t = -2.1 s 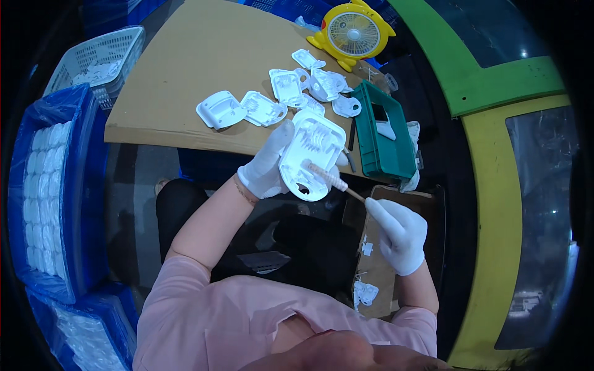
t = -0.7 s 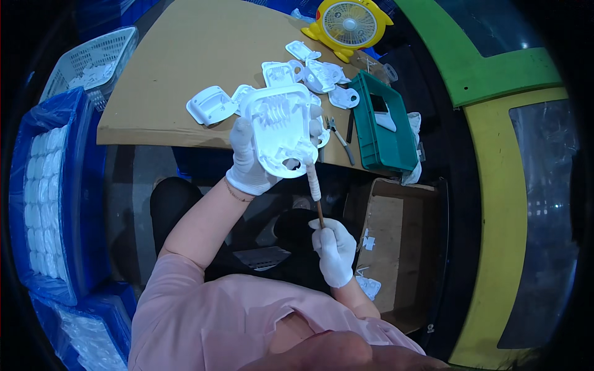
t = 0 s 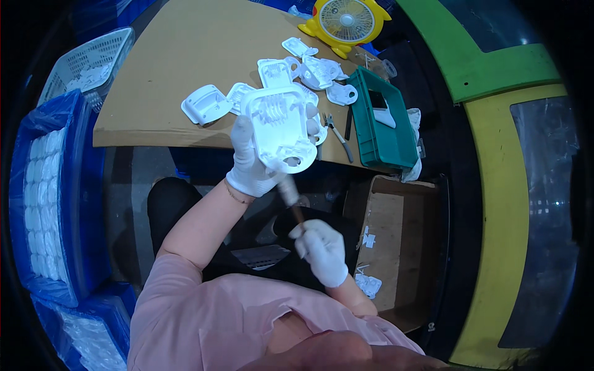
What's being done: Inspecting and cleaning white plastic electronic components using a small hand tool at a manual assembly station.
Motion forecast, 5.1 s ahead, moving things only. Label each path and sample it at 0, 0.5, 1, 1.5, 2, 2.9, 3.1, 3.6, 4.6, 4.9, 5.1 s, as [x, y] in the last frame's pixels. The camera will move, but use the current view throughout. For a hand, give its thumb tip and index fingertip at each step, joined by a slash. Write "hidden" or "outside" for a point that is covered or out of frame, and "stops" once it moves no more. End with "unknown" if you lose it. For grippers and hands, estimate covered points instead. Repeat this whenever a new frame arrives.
white molded plastic cover: [280, 129] [284, 131] [286, 130] [285, 130] [287, 130] [283, 127] [285, 127] [288, 128] [295, 130] stops
wooden swab with white wrapped tip: [295, 208] [309, 196] [309, 195] [312, 200] [310, 200] [294, 212] [309, 206] [314, 200] [324, 187] [329, 182] [310, 194]
left hand: [230, 112]/[303, 96] [239, 111]/[306, 101] [243, 109]/[308, 105] [245, 114]/[306, 105] [252, 118]/[304, 102] [256, 125]/[292, 93] [256, 125]/[291, 92] [263, 129]/[296, 98] [301, 151]/[297, 102] [254, 126]/[313, 109] [255, 116]/[308, 109]
right hand: [313, 227]/[299, 228] [307, 231]/[295, 240] [308, 228]/[300, 239] [314, 227]/[304, 246] [304, 234]/[295, 249] [300, 239]/[292, 256] [313, 236]/[303, 256] [316, 228]/[301, 244] [317, 219]/[304, 219] [323, 214]/[310, 216] [314, 221]/[303, 220]

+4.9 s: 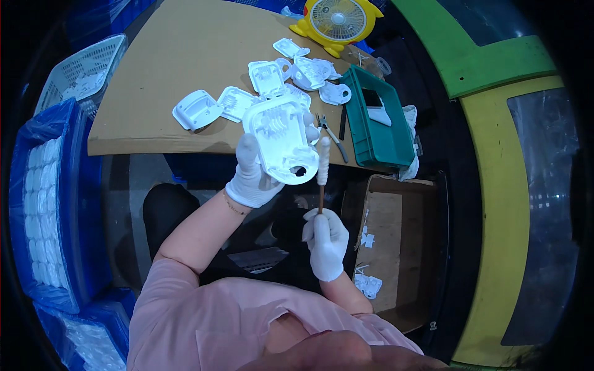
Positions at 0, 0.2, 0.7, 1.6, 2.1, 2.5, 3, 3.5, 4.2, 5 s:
white molded plastic cover: [281, 139] [283, 136] [285, 136] [271, 135] [274, 119] [256, 105] [232, 89] [229, 86] [232, 86] [225, 88]
wooden swab with white wrapped tip: [322, 184] [302, 196] [330, 183] [354, 175] [338, 141] [319, 130] [313, 116] [344, 97] hidden hidden
left hand: [240, 132]/[302, 111] [241, 121]/[298, 111] [239, 115]/[301, 116] [219, 116]/[293, 102] [289, 141]/[255, 80] [277, 132]/[234, 75] [245, 98]/[236, 83] [231, 103]/[240, 100] [244, 116]/[234, 103] [221, 93]/[231, 101]
right hand: [316, 216]/[304, 218] [308, 223]/[296, 223] [322, 214]/[311, 214] [335, 190]/[330, 184] [324, 157]/[318, 154] [307, 145]/[300, 143] [302, 132]/[293, 130] [334, 112]/[325, 111] [372, 64]/[374, 67] [335, 129]/[339, 123]

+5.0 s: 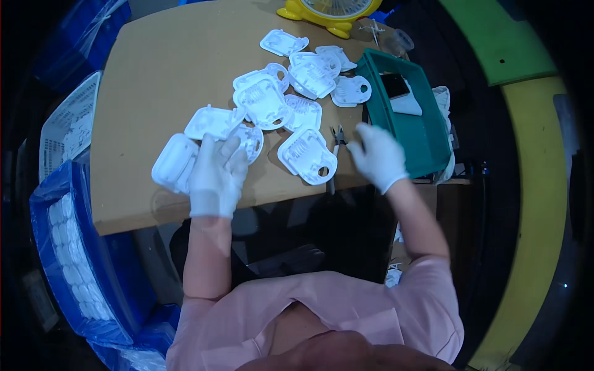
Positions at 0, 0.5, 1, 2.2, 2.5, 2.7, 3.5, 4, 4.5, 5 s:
white molded plastic cover: [213, 123] [225, 105] [338, 232] [275, 218] [273, 224] [276, 229] [288, 207] [287, 217] [283, 231] [288, 239]
small cutting pliers: [340, 147] [384, 156] [370, 246] [289, 274] [287, 274] [288, 271] [314, 256] [316, 272] [313, 271] [308, 269]
left hand: [209, 135]/[226, 135] [228, 125]/[239, 124] [334, 241]/[337, 221] [235, 253]/[300, 170] [235, 269]/[302, 180] [246, 273]/[306, 187] [282, 222]/[307, 172] [262, 214]/[303, 181] [258, 251]/[303, 193] [256, 283]/[312, 201]
right hand: [358, 139]/[363, 129] [397, 160]/[395, 150] [409, 239]/[353, 229] [344, 281]/[317, 245] [341, 277]/[313, 247] [337, 272]/[310, 247] [339, 254]/[328, 234] [341, 269]/[328, 250] [337, 269]/[325, 247] [335, 267]/[321, 243]

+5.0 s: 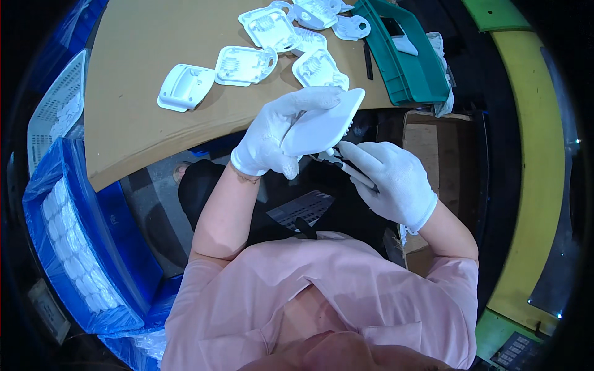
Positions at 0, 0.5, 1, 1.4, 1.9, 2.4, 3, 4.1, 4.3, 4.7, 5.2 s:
white molded plastic cover: [323, 124] [325, 125] [295, 99] [280, 45] [278, 31] [271, 29] stops
small cutting pliers: [343, 166] [343, 166] [347, 167] [354, 189] [370, 215] [418, 221] [409, 210] [350, 212] [340, 221] [336, 214] [326, 212]
white molded plastic cover: hidden hidden hidden [415, 221] [415, 221] [415, 221] [407, 217] [331, 192] [330, 193] [339, 195] [336, 191]
left hand: [294, 177]/[336, 99] [302, 181]/[335, 101] [302, 109]/[306, 72] [283, 50]/[283, 41] [285, 51]/[291, 38] [279, 86]/[273, 74] [299, 150]/[288, 126] [336, 221]/[339, 162] [334, 223]/[338, 164] [345, 230]/[348, 172] [343, 218]/[343, 167]
right hand: [362, 177]/[347, 147] [360, 170]/[346, 149] [362, 186]/[355, 157] [364, 212]/[355, 186] [372, 236]/[377, 212] [411, 226]/[415, 222] [405, 214]/[406, 213] [345, 226]/[347, 211] [344, 230]/[346, 215] [341, 225]/[341, 209] [336, 225]/[335, 212]

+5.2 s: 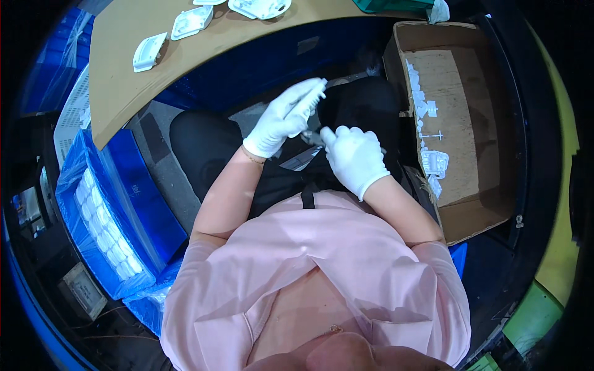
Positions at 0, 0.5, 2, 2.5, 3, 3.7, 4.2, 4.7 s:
small cutting pliers: [316, 139] [318, 135] [317, 124] [389, 127] [455, 163] [436, 165] [450, 145] [479, 150]
white molded plastic cover: [307, 103] [300, 99] [279, 94] outside outside stops
white molded plastic cover: [434, 163] [434, 163] [434, 163] [434, 163] [434, 163] [430, 156] [442, 141] [459, 123]
left hand: [300, 121]/[316, 80] [299, 118]/[310, 76] [275, 89]/[276, 66] outside [291, 102]/[291, 104] [290, 109]/[288, 108] [298, 94]/[297, 94] [340, 101]/[338, 85]
right hand: [332, 154]/[328, 138] [328, 146]/[324, 124] [320, 137]/[323, 122] [372, 135]/[371, 129] [442, 162]/[443, 164] [427, 166]/[425, 168] [440, 148]/[445, 152] [460, 136]/[459, 137]

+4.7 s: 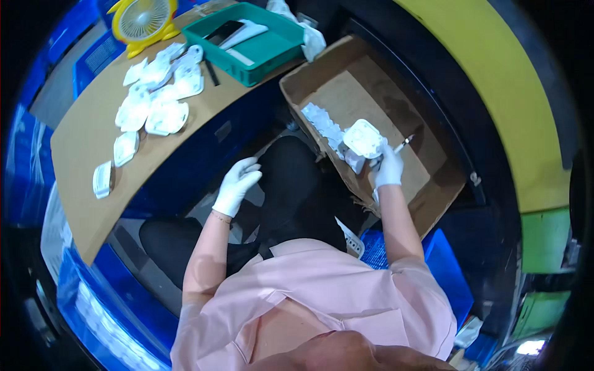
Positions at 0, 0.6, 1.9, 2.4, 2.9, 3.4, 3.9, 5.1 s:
small cutting pliers: [402, 146] [259, 180] [272, 202] [273, 204] [271, 202] [387, 149] [375, 184] [323, 149]
white molded plastic cover: [363, 139] [192, 185] [216, 195] [226, 192] [228, 190] [217, 183] [220, 145] hidden
white molded plastic cover: [385, 194] [385, 194] [385, 194] [385, 194] [385, 194] [385, 194] [382, 188] [300, 153]
left hand: [258, 175]/[255, 159] [195, 192]/[213, 137] [247, 205]/[245, 152] [252, 204]/[253, 157] [252, 199]/[253, 157] [230, 188]/[234, 148] [189, 130]/[216, 119] [286, 199]/[236, 142]
right hand: [378, 145]/[379, 145] [266, 203]/[259, 180] [280, 207]/[271, 193] [280, 208]/[273, 195] [283, 205]/[276, 197] [383, 164]/[388, 158] [370, 196]/[369, 193] [315, 174]/[313, 164]

